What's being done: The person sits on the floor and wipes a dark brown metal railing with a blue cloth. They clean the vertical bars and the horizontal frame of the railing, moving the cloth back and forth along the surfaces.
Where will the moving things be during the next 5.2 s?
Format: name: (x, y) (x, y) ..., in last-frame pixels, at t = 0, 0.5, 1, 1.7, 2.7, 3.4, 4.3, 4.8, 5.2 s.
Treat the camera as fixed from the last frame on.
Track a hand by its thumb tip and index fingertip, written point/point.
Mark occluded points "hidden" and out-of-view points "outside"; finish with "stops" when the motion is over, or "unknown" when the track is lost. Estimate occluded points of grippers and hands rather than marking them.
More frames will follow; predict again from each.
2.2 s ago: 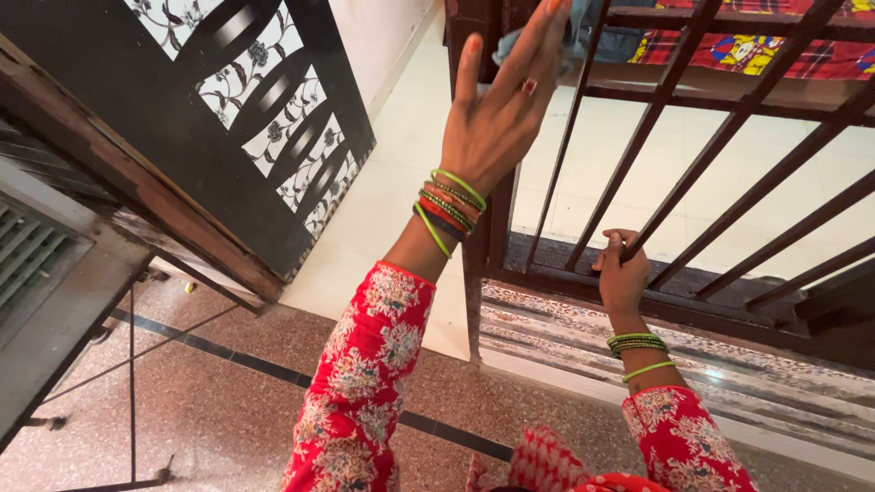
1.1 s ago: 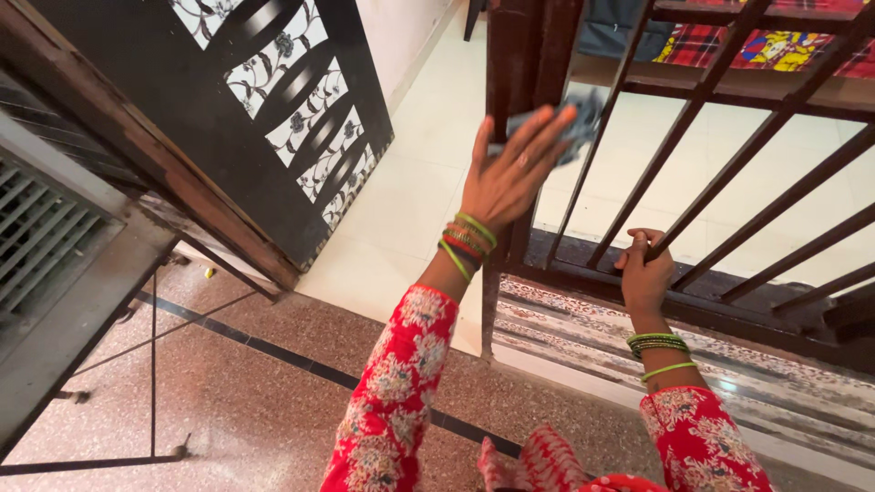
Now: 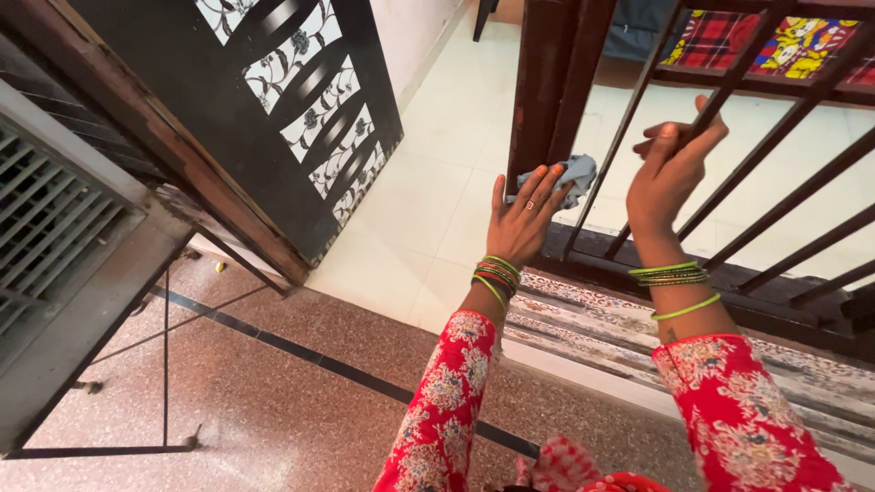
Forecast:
blue cloth: (571, 178) (591, 40) (541, 175) (519, 234) (552, 164) (527, 253) (512, 176) (559, 85) (549, 196)
left hand: (539, 207)/(567, 179) (590, 86)/(561, 38) (542, 205)/(534, 175) (564, 225)/(497, 239) (558, 198)/(582, 165) (536, 281)/(541, 250) (535, 165)/(492, 171) (581, 125)/(585, 85) (553, 229)/(569, 206)
right hand: (667, 121)/(697, 101) (677, 125)/(697, 110) (675, 128)/(694, 114) (671, 127)/(690, 113) (674, 133)/(692, 116) (670, 130)/(689, 116) (672, 131)/(692, 118) stops

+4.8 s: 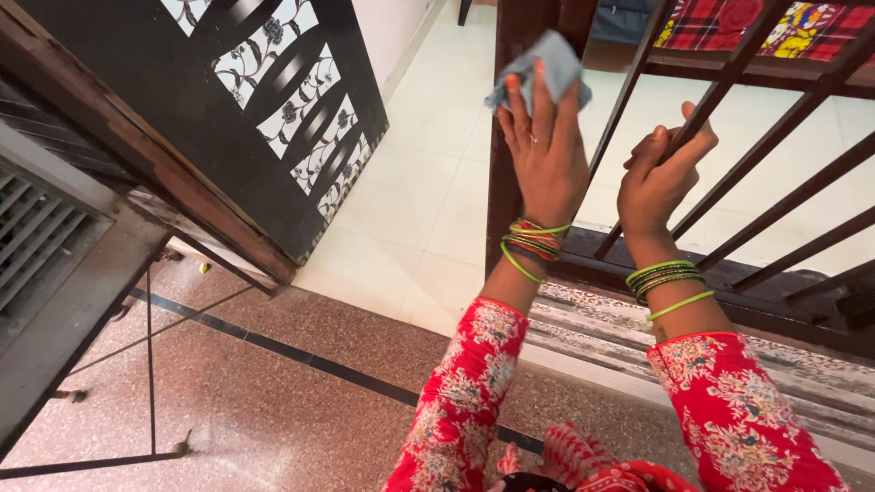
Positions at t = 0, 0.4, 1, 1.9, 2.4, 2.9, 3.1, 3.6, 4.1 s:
blue cloth: (544, 74) (536, 190) (505, 246) (543, 107) (551, 186) (539, 243) (537, 247) (542, 275) (576, 281)
left hand: (568, 116)/(571, 75) (541, 224)/(557, 201) (500, 278)/(512, 246) (558, 150)/(568, 112) (545, 234)/(554, 212) (545, 276)/(544, 250) (543, 293)/(548, 257) (575, 295)/(525, 270) (608, 296)/(561, 275)
right hand: (661, 125)/(681, 111) (665, 127)/(685, 113) (663, 129)/(682, 114) (663, 132)/(684, 117) (665, 131)/(686, 116) (663, 132)/(683, 117) (663, 131)/(683, 116) (657, 134)/(678, 115) (634, 136)/(660, 109)

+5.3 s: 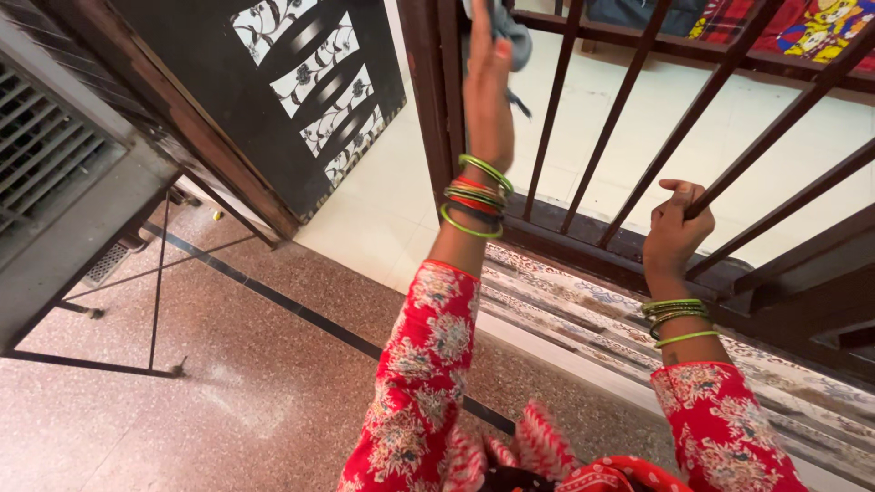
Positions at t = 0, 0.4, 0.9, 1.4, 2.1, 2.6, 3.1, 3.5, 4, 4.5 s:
blue cloth: (506, 30) (509, 120) (491, 191) (504, 79) (501, 130) (487, 210) (505, 220) (496, 233) (526, 252) (539, 239)
left hand: (505, 52)/(477, 5) (509, 137)/(489, 107) (513, 199)/(478, 184) (507, 91)/(483, 60) (501, 146)/(491, 118) (489, 243)/(479, 201) (545, 230)/(534, 227) (499, 245)/(491, 235) (533, 262)/(520, 248) (540, 257)/(541, 244)
right hand: (686, 180)/(661, 192) (690, 183)/(667, 190) (688, 174)/(665, 181) (687, 177)/(664, 183) (683, 180)/(663, 184) (688, 178)/(663, 184) (688, 178)/(665, 184) (685, 184)/(662, 190) (691, 186)/(668, 192) (703, 189)/(680, 195)

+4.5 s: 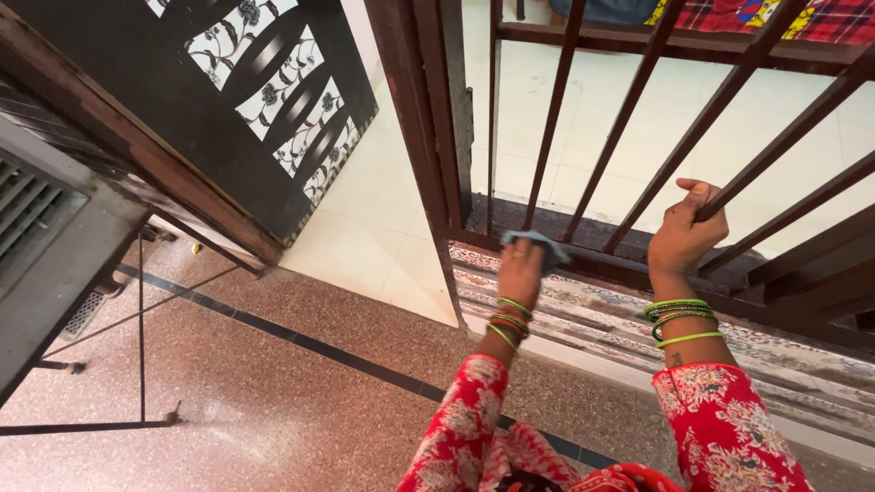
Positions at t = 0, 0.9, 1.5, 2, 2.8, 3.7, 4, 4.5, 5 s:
blue cloth: (536, 245) (515, 236) (548, 206) (575, 92) (520, 205) (552, 226) (563, 219) (629, 80) (567, 199)
left hand: (539, 263)/(539, 250) (509, 242)/(500, 222) (538, 218)/(525, 192) (561, 116)/(544, 79) (511, 220)/(526, 192) (547, 241)/(548, 221) (558, 230)/(557, 208) (613, 88)/(599, 54) (541, 210)/(556, 181)
right hand: (704, 182)/(678, 189) (706, 180)/(681, 189) (707, 180)/(680, 186) (699, 182)/(676, 187) (705, 179)/(680, 186) (698, 180)/(675, 185) (689, 181)/(665, 187) (681, 179)/(658, 185) (675, 178)/(649, 185)

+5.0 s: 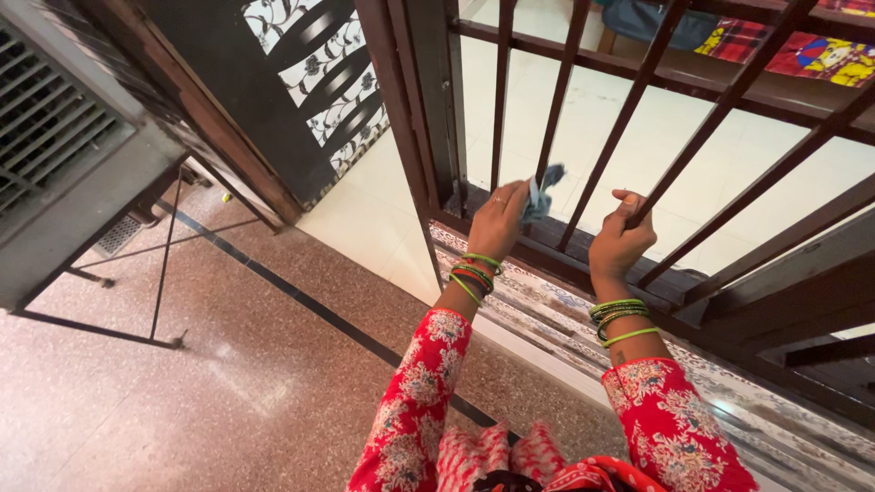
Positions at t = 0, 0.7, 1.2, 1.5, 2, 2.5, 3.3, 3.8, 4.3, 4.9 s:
blue cloth: (537, 198) (520, 247) (497, 243) (574, 262) (515, 247) (500, 241) (500, 246) (486, 250) (542, 266) (532, 201)
left hand: (514, 205)/(529, 180) (522, 271)/(526, 257) (489, 242)/(490, 230) (570, 284)/(580, 270) (495, 252)/(508, 239) (489, 254)/(498, 235) (488, 263)/(496, 244) (515, 267)/(500, 253) (540, 270)/(537, 260) (541, 205)/(535, 204)
right hand: (631, 194)/(613, 198) (626, 194)/(607, 198) (630, 200)/(612, 202) (634, 200)/(617, 202) (645, 201)/(628, 204) (645, 201)/(627, 204) (647, 203)/(630, 206) (642, 201)/(625, 203) (635, 201)/(618, 205) (632, 202)/(616, 203)

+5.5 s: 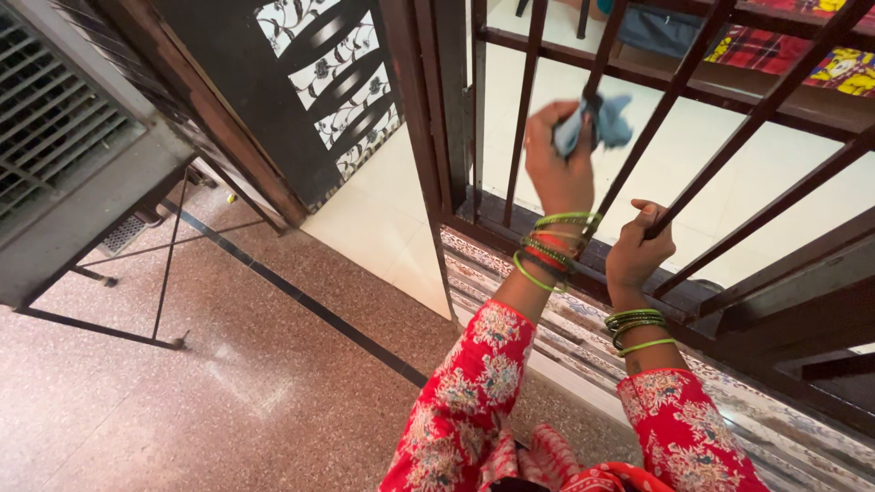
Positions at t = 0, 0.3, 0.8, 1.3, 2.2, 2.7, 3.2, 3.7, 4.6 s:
blue cloth: (596, 123) (560, 199) (556, 218) (597, 140) (575, 212) (567, 221) (626, 96) (557, 222) (594, 236)
left hand: (589, 114)/(571, 103) (559, 200)/(552, 179) (554, 224)/(532, 196) (602, 145)/(582, 121) (572, 212)/(566, 196) (560, 221)/(554, 210) (615, 112)/(605, 73) (546, 221)/(558, 201) (585, 251)/(582, 238)
right hand: (651, 205)/(633, 206) (651, 203)/(634, 205) (656, 198)/(639, 202) (666, 198)/(647, 201) stops

